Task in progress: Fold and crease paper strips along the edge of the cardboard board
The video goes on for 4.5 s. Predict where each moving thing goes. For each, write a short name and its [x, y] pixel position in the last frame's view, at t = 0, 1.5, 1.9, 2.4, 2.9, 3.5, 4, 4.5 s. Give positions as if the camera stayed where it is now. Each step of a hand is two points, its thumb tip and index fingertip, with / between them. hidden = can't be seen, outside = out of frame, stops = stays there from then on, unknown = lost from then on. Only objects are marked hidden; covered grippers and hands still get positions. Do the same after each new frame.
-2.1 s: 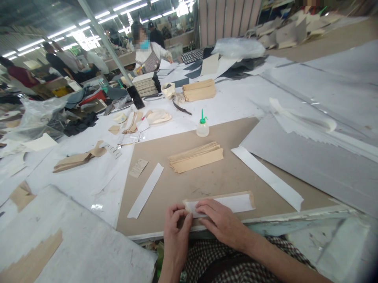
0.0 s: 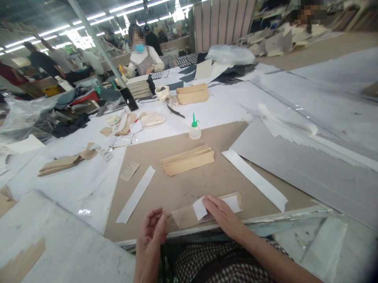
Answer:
left hand: [165, 216]/[161, 208] [181, 217]/[178, 202] [175, 227]/[184, 218] [175, 215]/[175, 213] [174, 222]/[173, 206] [174, 225]/[177, 225] [173, 234]/[179, 224] [172, 237]/[179, 225]
right hand: [203, 199]/[207, 211] [196, 222]/[190, 223] [198, 228]/[187, 221] [199, 227]/[186, 220] [199, 226]/[186, 220] [193, 228]/[182, 226] stops

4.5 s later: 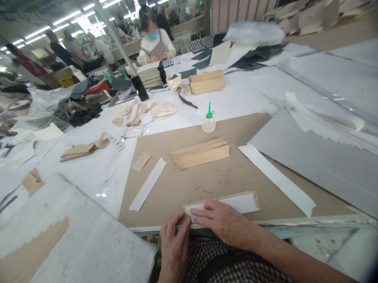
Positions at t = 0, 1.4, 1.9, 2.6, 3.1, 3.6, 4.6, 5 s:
left hand: [184, 230]/[191, 219] [186, 230]/[194, 218] [188, 234]/[197, 226] [181, 224]/[190, 213] [182, 219]/[188, 213] [184, 210]/[186, 209] [183, 213]/[186, 211] [185, 216]/[190, 210]
right hand: [207, 224]/[193, 220] [209, 227]/[195, 222] [209, 226]/[198, 223] [210, 225]/[198, 223] [199, 220]/[191, 213] stops

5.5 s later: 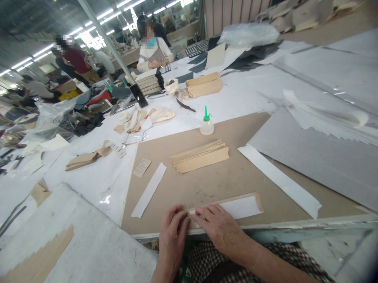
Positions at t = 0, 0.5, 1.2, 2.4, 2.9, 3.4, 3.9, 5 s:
tan strip with white paper backing: [224, 210] [225, 211] [224, 221] [219, 220] [219, 221] [231, 220] [232, 221] [229, 223]
left hand: [185, 219]/[187, 214] [187, 223]/[186, 217] [192, 228]/[191, 213] [184, 229]/[190, 221] [191, 219]/[194, 217] [202, 225]/[209, 213] [204, 219]/[208, 207] [208, 219]/[212, 217]
right hand: [202, 225]/[192, 217] [200, 221]/[197, 212] [200, 223]/[197, 218] [200, 220]/[192, 218] [214, 218]/[207, 215] [235, 212]/[226, 212] [229, 217]/[224, 212] [231, 213]/[227, 215]

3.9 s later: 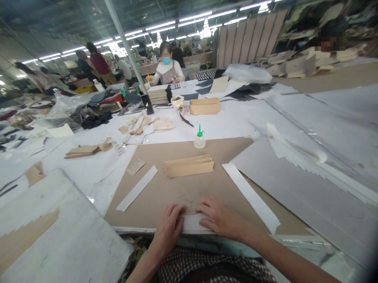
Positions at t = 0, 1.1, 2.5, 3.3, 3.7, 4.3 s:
left hand: [180, 218]/[186, 209] [184, 218]/[187, 218] [182, 221]/[188, 219] [219, 219]/[222, 218] [219, 227]/[225, 221] [230, 220]/[233, 218]
right hand: [202, 220]/[198, 214] [204, 217]/[200, 218] [222, 219]/[216, 218] [226, 219]/[226, 220] [229, 226]/[224, 220] [241, 238]/[235, 226]

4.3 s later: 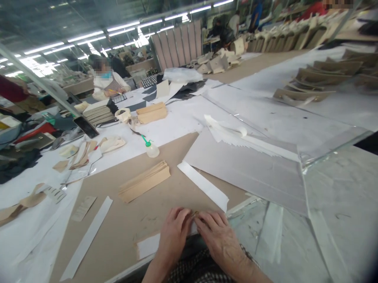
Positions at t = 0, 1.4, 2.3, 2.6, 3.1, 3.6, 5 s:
tan strip with white paper backing: [169, 238] [170, 237] [168, 236] [171, 233] [167, 234] [162, 232] [164, 230]
left hand: [188, 218]/[191, 214] [190, 226]/[195, 216] [175, 231]/[179, 222] [177, 234]/[180, 227] [142, 242]/[144, 237] stops
right hand: [201, 229]/[193, 221] [203, 226]/[195, 215] [204, 223]/[194, 214] [204, 222]/[194, 213] [201, 220]/[194, 214] [195, 222]/[187, 212] [155, 254]/[146, 247]

